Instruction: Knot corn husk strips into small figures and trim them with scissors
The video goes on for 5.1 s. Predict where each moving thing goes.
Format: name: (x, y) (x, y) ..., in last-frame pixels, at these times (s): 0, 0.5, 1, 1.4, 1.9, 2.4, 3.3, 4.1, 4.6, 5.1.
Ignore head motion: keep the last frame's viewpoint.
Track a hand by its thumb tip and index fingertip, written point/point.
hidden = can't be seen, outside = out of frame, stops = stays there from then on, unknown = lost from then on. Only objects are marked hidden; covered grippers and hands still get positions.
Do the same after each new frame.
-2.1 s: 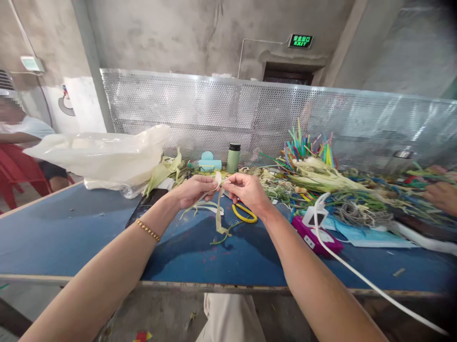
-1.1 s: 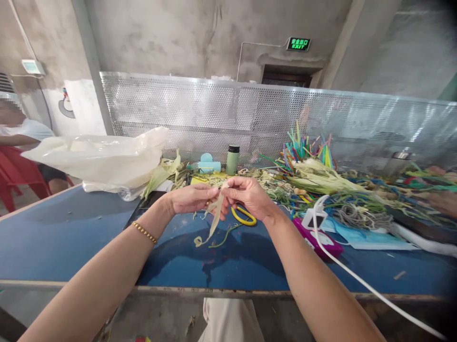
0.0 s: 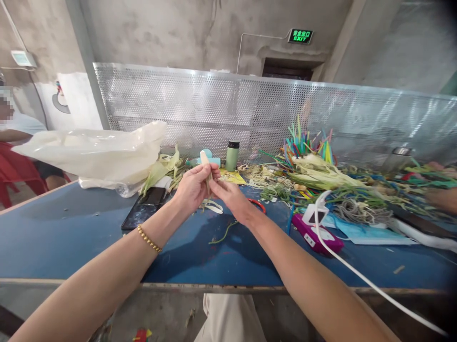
pale corn husk strip bundle: (206, 171) (193, 170) (169, 155) (190, 167) (208, 182) (206, 186) (216, 191) (218, 197) (219, 196) (212, 180)
narrow pale corn husk strip: (211, 205) (211, 205) (211, 205) (205, 200) (214, 180) (214, 186) (215, 200) hidden hidden hidden
left hand: (211, 165)/(217, 168) (188, 154)/(193, 154) (173, 152)/(177, 153) (200, 163)/(201, 169) (211, 181)/(213, 188) (218, 175)/(213, 184) (223, 185)/(223, 193) (232, 186)/(232, 198) (231, 185)/(231, 193) (218, 167)/(221, 172)
right hand: (209, 180)/(206, 189) (207, 199)/(206, 210) (227, 196)/(228, 205) (225, 201)/(223, 204) (220, 186)/(217, 192) (218, 182)/(222, 179) (225, 179)/(225, 182) (230, 175)/(231, 179) (227, 174)/(230, 181) (227, 169)/(223, 182)

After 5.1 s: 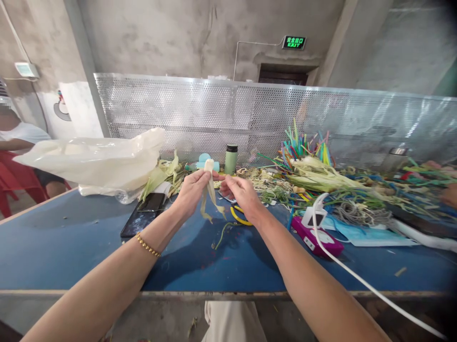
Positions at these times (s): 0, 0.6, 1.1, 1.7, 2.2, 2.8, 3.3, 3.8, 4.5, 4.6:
pale corn husk strip bundle: (210, 185) (194, 181) (195, 179) (207, 184) (194, 185) (202, 186) (195, 179) (200, 182) (204, 204) (208, 204)
left hand: (216, 173)/(219, 177) (192, 164)/(196, 166) (198, 161)/(199, 168) (208, 168)/(210, 173) (190, 170)/(190, 169) (205, 164)/(206, 169) (193, 165)/(193, 165) (186, 164)/(190, 164) (195, 169)/(198, 170) (218, 186)/(219, 191)
right hand: (225, 174)/(222, 187) (204, 207)/(205, 214) (213, 189)/(210, 193) (202, 199)/(204, 208) (205, 205)/(209, 215) (206, 189)/(201, 204) (207, 196)/(206, 208) (218, 196)/(217, 205) (229, 210)/(226, 217) (228, 208)/(225, 214)

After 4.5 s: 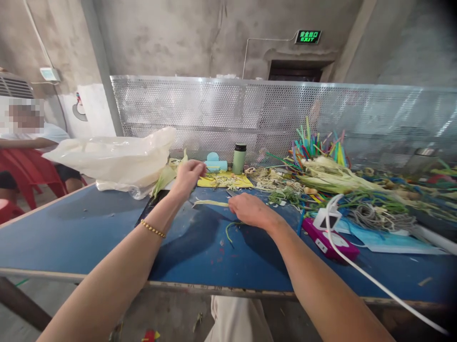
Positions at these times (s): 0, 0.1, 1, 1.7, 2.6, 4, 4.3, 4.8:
pale corn husk strip bundle: (212, 202) (216, 202) (210, 202) (202, 203) (206, 207) (205, 208) (206, 205) (211, 207)
thin green husk strand: (228, 227) (228, 227) (228, 227) (226, 221) (231, 202) (235, 199) (236, 193) hidden
left hand: (205, 167)/(207, 169) (227, 185)/(228, 190) (221, 197)/(224, 203) (222, 189)/(221, 193) (227, 204)/(227, 210) (229, 203)/(229, 209) (232, 196)/(231, 202) (236, 201)/(231, 207)
right hand: (238, 209)/(234, 215) (236, 207)/(233, 213) (235, 196)/(237, 204) (233, 218)/(235, 220) (230, 194)/(230, 197) (236, 194)/(238, 200) (236, 191)/(240, 197) (233, 184)/(235, 190)

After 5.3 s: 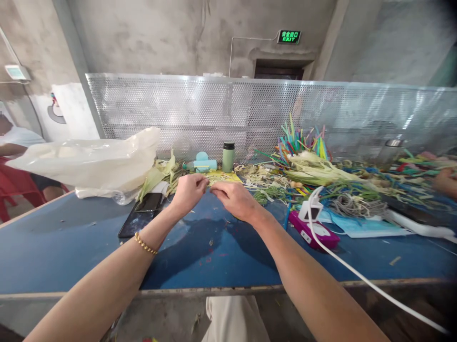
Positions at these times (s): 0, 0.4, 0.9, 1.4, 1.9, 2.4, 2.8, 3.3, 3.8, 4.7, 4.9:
pale corn husk strip bundle: (200, 187) (211, 197) (204, 189) (211, 197) (214, 194) (200, 202) (210, 200) (200, 201) (202, 205) (203, 199) (206, 196)
left hand: (206, 181)/(205, 192) (219, 198)/(218, 206) (207, 182)/(205, 192) (221, 191)/(220, 199) (213, 196)/(212, 205) (211, 184)/(207, 193) (216, 200)/(216, 208) (215, 182)/(213, 189) (217, 180)/(215, 185) (213, 190)/(216, 181) (213, 187)/(217, 185)
right hand: (214, 190)/(211, 196) (220, 185)/(219, 189) (217, 191)/(211, 198) (220, 188)/(219, 194) (220, 188)/(219, 194) (216, 196)/(215, 204) (218, 189)/(222, 197) (211, 190)/(217, 198) (214, 185)/(214, 186) (217, 185)/(222, 191) (217, 182)/(221, 190)

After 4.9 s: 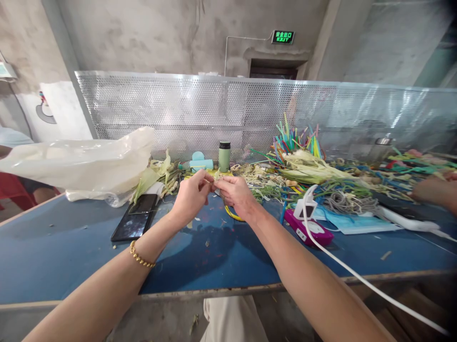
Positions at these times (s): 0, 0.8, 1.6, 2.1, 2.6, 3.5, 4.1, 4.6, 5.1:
pale corn husk strip bundle: (202, 196) (202, 209) (189, 219) (186, 226) (186, 226) (194, 221) (187, 220) (191, 222) (196, 217)
left hand: (209, 187)/(214, 185) (215, 184)/(212, 183) (207, 192)/(208, 197) (200, 207)/(202, 213) (200, 200)/(208, 204) (203, 200)/(209, 202) (191, 189)/(194, 191) (204, 199)/(209, 199) (214, 194)/(212, 196)
right hand: (213, 182)/(218, 189) (215, 186)/(216, 195) (214, 186)/(218, 190) (210, 197)/(215, 204) (219, 192)/(220, 196) (214, 208)/(217, 211) (222, 191)/(226, 197) (234, 173)/(233, 174) (215, 192)/(211, 193)

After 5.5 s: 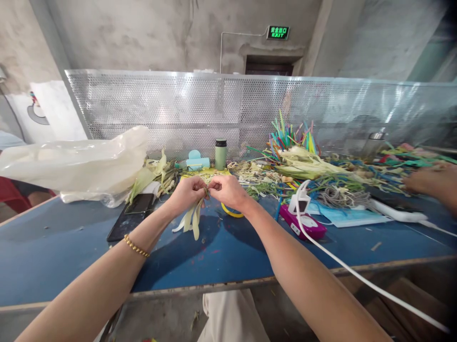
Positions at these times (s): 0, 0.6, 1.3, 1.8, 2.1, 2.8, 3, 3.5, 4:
pale corn husk strip bundle: (193, 216) (191, 219) (194, 227) (193, 226) (200, 230) (204, 236) (204, 237) stops
left hand: (206, 193)/(206, 194) (203, 191)/(208, 190) (204, 203)/(209, 204) (196, 203)/(201, 205) (207, 206)/(206, 211) (210, 209)/(206, 211) (209, 213)/(208, 209) (211, 215)/(210, 217) (209, 207)/(209, 208)
right hand: (211, 191)/(209, 193) (214, 192)/(207, 192) (216, 202)/(212, 205) (220, 209)/(215, 213) (217, 211)/(215, 215) (215, 209)/(213, 211) (214, 210)/(214, 212) (220, 198)/(220, 198) (219, 205)/(216, 207)

